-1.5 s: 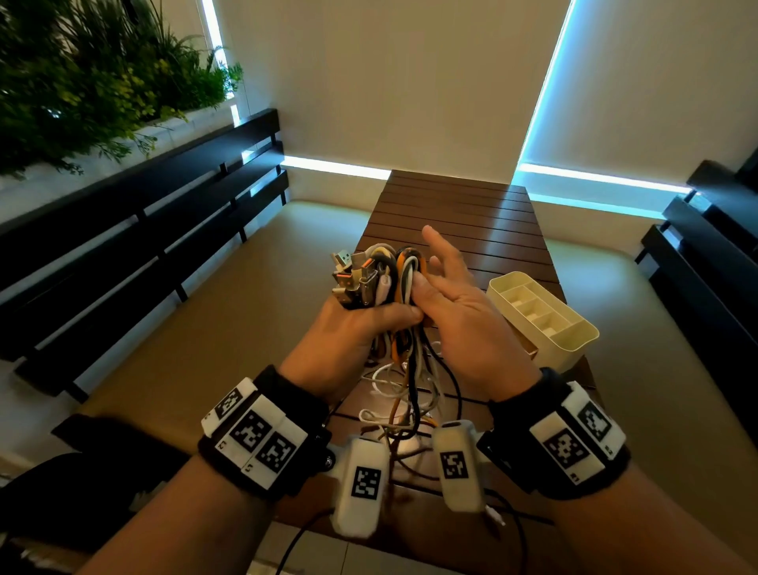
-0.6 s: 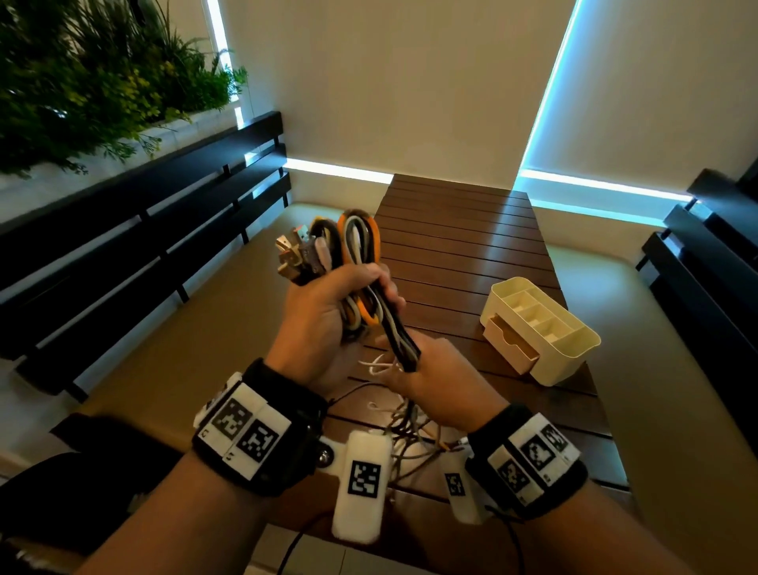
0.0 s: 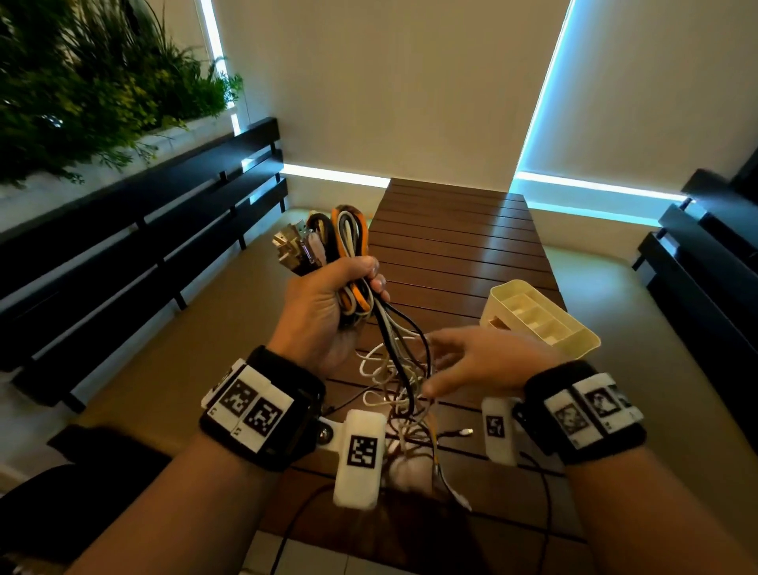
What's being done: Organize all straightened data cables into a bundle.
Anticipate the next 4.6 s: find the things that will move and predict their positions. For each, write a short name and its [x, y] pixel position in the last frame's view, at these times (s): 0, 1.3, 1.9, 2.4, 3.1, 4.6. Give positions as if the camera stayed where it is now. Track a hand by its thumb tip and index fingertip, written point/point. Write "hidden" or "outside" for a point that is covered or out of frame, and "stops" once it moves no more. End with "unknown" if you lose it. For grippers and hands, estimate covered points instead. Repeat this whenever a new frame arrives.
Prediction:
bundle of orange, black and white data cables: [340, 255] [352, 252] [348, 249] [326, 223] [287, 220] [322, 281]
left hand: [376, 264]/[370, 258] [383, 263]/[392, 246] [380, 261]/[386, 242] [362, 242]/[370, 222] [324, 234]/[317, 227] [349, 284]/[345, 288]
right hand: [416, 395]/[410, 341] [405, 339]/[385, 348] [394, 309]/[385, 290] [379, 389]/[364, 400] [451, 323]/[459, 275] [410, 397]/[410, 333]

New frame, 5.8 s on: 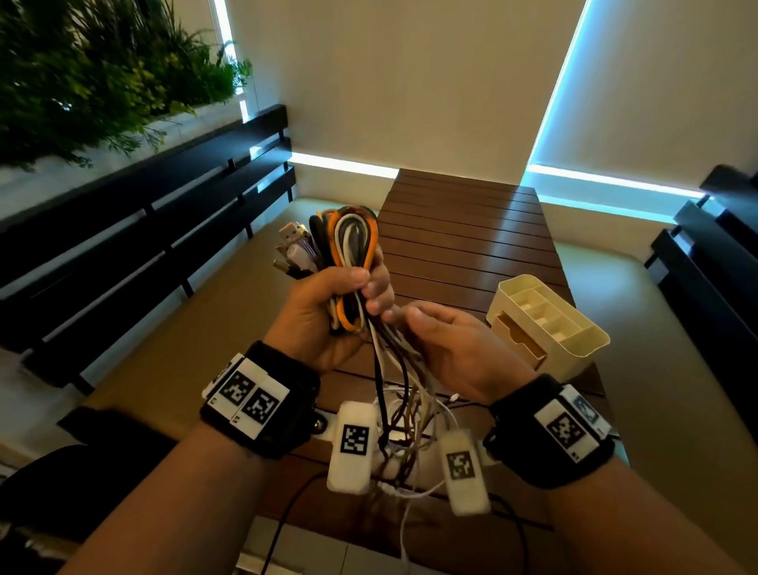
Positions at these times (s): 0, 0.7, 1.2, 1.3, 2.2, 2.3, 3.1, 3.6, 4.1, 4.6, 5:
bundle of orange, black and white data cables: [343, 258] [271, 221] [208, 199] [215, 200] [331, 263] [345, 269] [368, 319] [392, 330] [403, 333] [394, 346] [395, 343]
left hand: [379, 273]/[391, 258] [299, 232]/[310, 216] [237, 206]/[249, 193] [247, 210]/[258, 196] [362, 274]/[358, 274] [372, 283]/[370, 283] [393, 329]/[398, 325] [409, 345]/[420, 334] [440, 350]/[441, 336] [427, 366]/[431, 355] [425, 374]/[430, 356]
right hand: [404, 321]/[385, 321] [434, 334]/[448, 353] [458, 371]/[472, 359] [457, 386]/[472, 358] [431, 293]/[421, 313] [420, 296]/[401, 314] [421, 341]/[456, 265] [405, 326]/[446, 249] [427, 284]/[462, 244] [418, 309]/[441, 261] [440, 314]/[447, 300]

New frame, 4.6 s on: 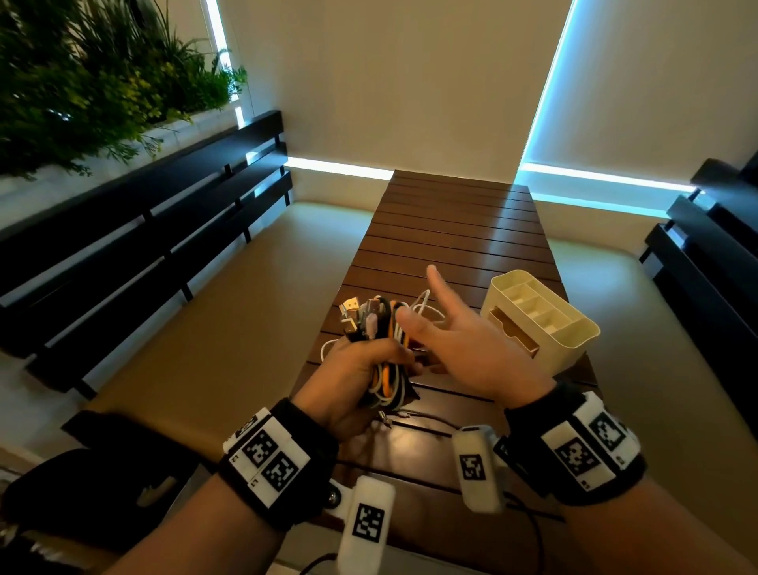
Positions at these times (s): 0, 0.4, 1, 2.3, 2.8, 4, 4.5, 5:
bundle of orange, black and white data cables: [383, 336] [384, 333] [381, 340] [382, 306] [383, 317] [351, 274] [334, 266] [332, 280]
left hand: [415, 354]/[419, 344] [412, 361]/[418, 345] [405, 364]/[436, 351] [400, 321]/[412, 292] [411, 341]/[420, 317] [390, 290]/[391, 264] [357, 275]/[365, 253] [368, 284]/[360, 274]
right hand: [403, 298]/[427, 254] [427, 304]/[433, 291] [401, 338]/[377, 302] [427, 263]/[390, 283] [402, 263]/[365, 277] [374, 347]/[372, 294] [397, 384]/[401, 385] [414, 317]/[408, 322]

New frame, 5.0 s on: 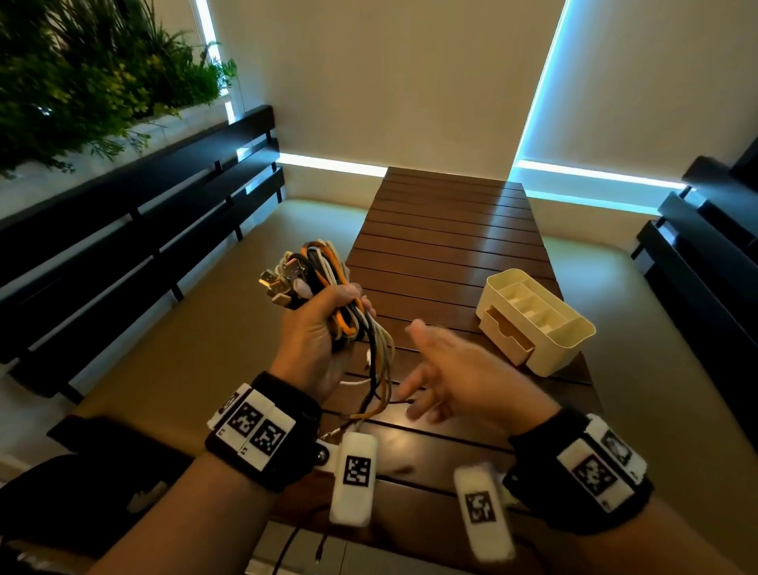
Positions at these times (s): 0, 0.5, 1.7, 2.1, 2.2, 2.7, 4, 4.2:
bundle of orange, black and white data cables: [326, 285] [361, 299] [397, 329] [399, 330] [395, 328] [372, 310] [377, 327] [376, 334]
left hand: [364, 288]/[355, 278] [385, 303]/[391, 282] [431, 359]/[448, 326] [433, 352]/[446, 320] [427, 347]/[440, 319] [388, 320]/[403, 296] [405, 348]/[417, 332] [402, 363]/[420, 339]
right hand: [411, 322]/[404, 326] [416, 312]/[433, 268] [438, 269]/[455, 219] [437, 272]/[465, 217] [434, 276]/[463, 224] [409, 306]/[404, 281] [411, 329]/[370, 257] [405, 340]/[369, 260]

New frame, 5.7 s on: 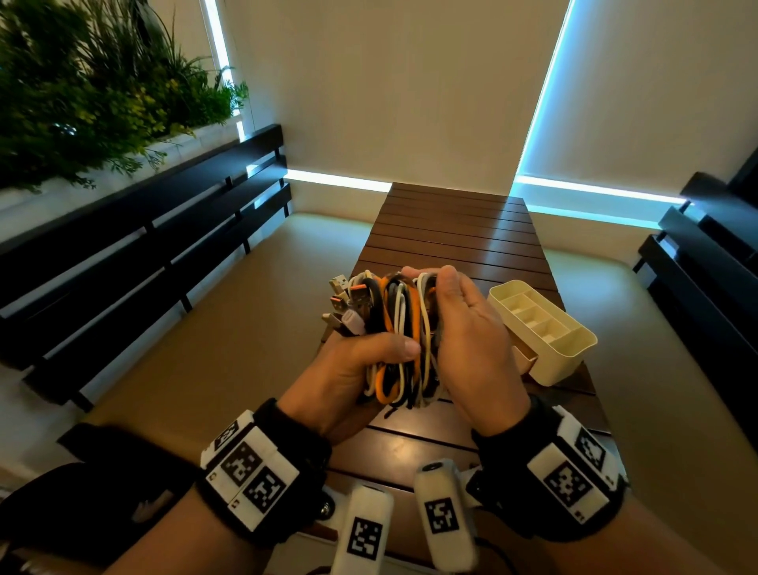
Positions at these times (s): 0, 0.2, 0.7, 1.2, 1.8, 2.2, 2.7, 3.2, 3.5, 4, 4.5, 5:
bundle of orange, black and white data cables: [394, 326] [396, 328] [392, 332] [396, 325] [357, 306] [359, 309] [354, 306] [356, 307] [354, 306] [354, 298] [321, 282] [330, 287]
left hand: [422, 344]/[433, 310] [427, 350]/[437, 313] [429, 348]/[438, 317] [422, 343]/[439, 317] [389, 312]/[410, 298] [390, 319]/[414, 298] [385, 313]/[404, 301] [381, 319]/[406, 298] [382, 313]/[407, 289] [389, 308]/[405, 281] [349, 289]/[359, 278] [363, 296]/[375, 290]
right hand: [447, 266]/[408, 274] [447, 263]/[405, 280] [423, 265]/[393, 266] [436, 261]/[405, 246] [412, 302]/[399, 296] [389, 316]/[392, 310] [405, 300]/[406, 292] [403, 297]/[404, 287] [402, 291]/[387, 280] [389, 295]/[371, 282] [400, 307]/[374, 323] [412, 292]/[381, 314]

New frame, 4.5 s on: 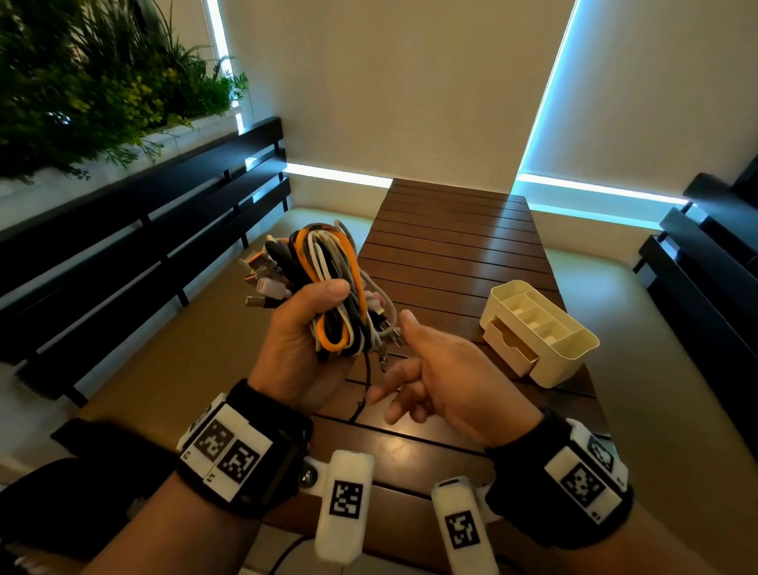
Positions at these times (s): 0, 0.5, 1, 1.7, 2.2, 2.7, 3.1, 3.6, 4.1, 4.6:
bundle of orange, black and white data cables: [322, 285] [332, 291] [352, 294] [346, 289] [350, 282] [349, 279] [349, 279] [333, 275] [326, 284] [326, 288]
left hand: [351, 292]/[362, 280] [367, 301]/[379, 294] [387, 303]/[399, 274] [382, 302]/[392, 290] [377, 288]/[389, 278] [376, 281]/[388, 272] [372, 277]/[400, 261] [353, 275]/[380, 265] [341, 282]/[373, 275] [343, 290]/[368, 284]
right hand: [404, 311]/[376, 326] [417, 295]/[383, 317] [400, 300]/[384, 285] [420, 305]/[378, 318] [424, 315]/[461, 260] [431, 304]/[417, 268] [427, 304]/[400, 272] [402, 343]/[389, 282] [415, 319]/[411, 295] [401, 337]/[403, 326]

